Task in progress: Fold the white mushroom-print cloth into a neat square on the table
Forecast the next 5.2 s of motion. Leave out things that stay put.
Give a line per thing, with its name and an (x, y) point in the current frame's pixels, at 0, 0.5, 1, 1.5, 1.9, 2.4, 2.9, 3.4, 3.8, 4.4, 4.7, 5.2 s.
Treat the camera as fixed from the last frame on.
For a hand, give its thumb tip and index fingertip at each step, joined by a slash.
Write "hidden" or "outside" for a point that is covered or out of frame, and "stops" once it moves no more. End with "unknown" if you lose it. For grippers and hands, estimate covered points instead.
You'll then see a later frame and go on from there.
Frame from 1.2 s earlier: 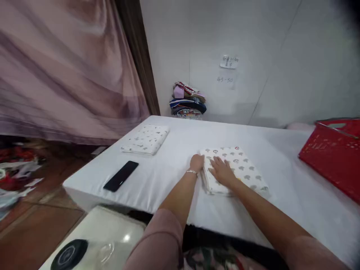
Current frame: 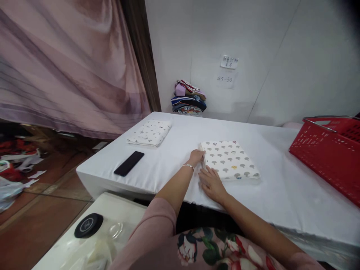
left hand: (205, 151)/(204, 156) (206, 159)/(204, 162) (207, 158)/(202, 152) (209, 149)/(209, 144) (209, 149)/(208, 144) (209, 149)/(207, 144) (205, 145)/(205, 146) (206, 146)/(206, 146) (203, 158)/(200, 157) (204, 163)/(202, 168) (203, 164)/(201, 167) (206, 164)/(201, 170)
right hand: (203, 184)/(198, 175) (217, 173)/(211, 168) (226, 172)/(226, 165) (211, 179)/(207, 169) (211, 179)/(206, 172) (212, 180)/(206, 171) (207, 178)/(203, 168) (208, 179)/(203, 172) (239, 183)/(231, 180) (252, 176)/(249, 173) (249, 173)/(248, 171) (244, 182)/(249, 170)

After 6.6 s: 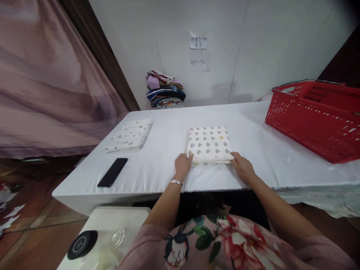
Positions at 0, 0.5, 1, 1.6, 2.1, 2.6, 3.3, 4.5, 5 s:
left hand: (191, 154)/(188, 161) (190, 154)/(188, 160) (188, 146)/(188, 151) (200, 142)/(196, 137) (201, 139)/(195, 135) (198, 138)/(191, 134) stops
right hand: (233, 159)/(230, 154) (233, 161)/(231, 155) (231, 160)/(226, 156) (212, 145)/(212, 137) (212, 145)/(216, 138) (218, 132)/(219, 130) (222, 130)/(223, 134) (210, 137)/(211, 131) (219, 147)/(221, 141)

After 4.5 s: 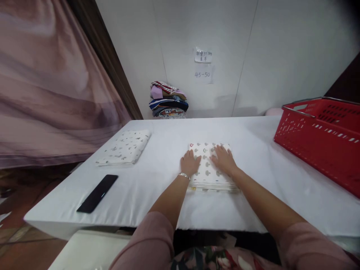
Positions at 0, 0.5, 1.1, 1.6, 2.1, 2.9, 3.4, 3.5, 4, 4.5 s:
left hand: (200, 157)/(193, 150) (199, 157)/(193, 150) (193, 167)/(192, 169) (197, 177)/(197, 176) (196, 174)/(197, 182) (196, 175)/(198, 176) (192, 160)/(194, 164) (193, 158)/(194, 162) (195, 160)/(193, 162) (194, 161)/(193, 172)
right hand: (213, 156)/(214, 148) (222, 168)/(225, 161) (233, 174)/(232, 165) (220, 182)/(217, 172) (206, 197)/(201, 181) (209, 192)/(202, 183) (208, 196)/(200, 185) stops

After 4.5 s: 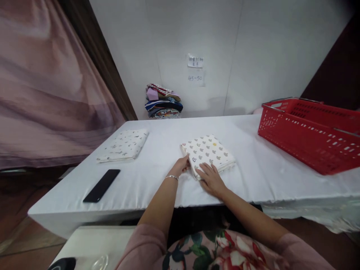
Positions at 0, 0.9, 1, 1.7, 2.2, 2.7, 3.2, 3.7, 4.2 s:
left hand: (190, 152)/(190, 163) (195, 161)/(193, 165) (197, 164)/(194, 164) (198, 166)/(190, 160) (203, 168)/(199, 161) (206, 171)/(206, 168) (206, 171)/(207, 170) (208, 174)/(208, 170) (210, 169)/(209, 164)
right hand: (203, 181)/(196, 171) (233, 163)/(231, 155) (233, 162)/(230, 155) (235, 162)/(233, 155) (239, 160)/(234, 156) (237, 160)/(232, 159) (239, 160)/(235, 160) (236, 163)/(233, 161) (232, 160)/(227, 154)

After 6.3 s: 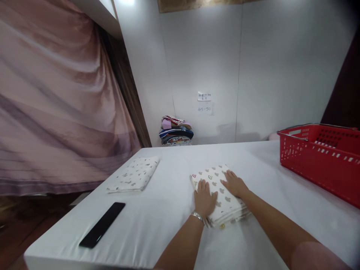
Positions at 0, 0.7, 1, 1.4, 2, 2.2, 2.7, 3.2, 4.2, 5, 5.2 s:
white mushroom-print cloth: (218, 194) (221, 192) (222, 191) (230, 193) stops
left hand: (215, 192)/(209, 182) (216, 191)/(209, 182) (213, 191)/(206, 182) (227, 216)/(217, 200) (210, 208)/(212, 204) (211, 209)/(214, 207) (215, 213)/(219, 213) (230, 212)/(229, 219) (230, 217)/(228, 220) (234, 215)/(231, 219) (234, 215)/(231, 219)

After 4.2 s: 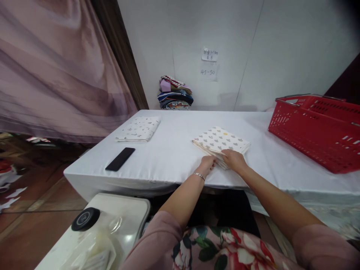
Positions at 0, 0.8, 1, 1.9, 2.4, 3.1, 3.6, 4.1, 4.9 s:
left hand: (218, 159)/(216, 160) (221, 157)/(219, 159) (221, 158)/(218, 159) (195, 148)/(194, 145) (195, 143)/(197, 140) (193, 143)/(194, 138) (193, 145)/(196, 138) (207, 159)/(214, 152) (210, 159)/(212, 153)
right hand: (224, 155)/(221, 155) (223, 158)/(219, 156) (223, 160)/(219, 156) (221, 163)/(218, 157) (221, 165)/(217, 156) (222, 166)/(217, 158) (221, 166)/(216, 158) (241, 141)/(240, 138) (241, 145)/(242, 146)

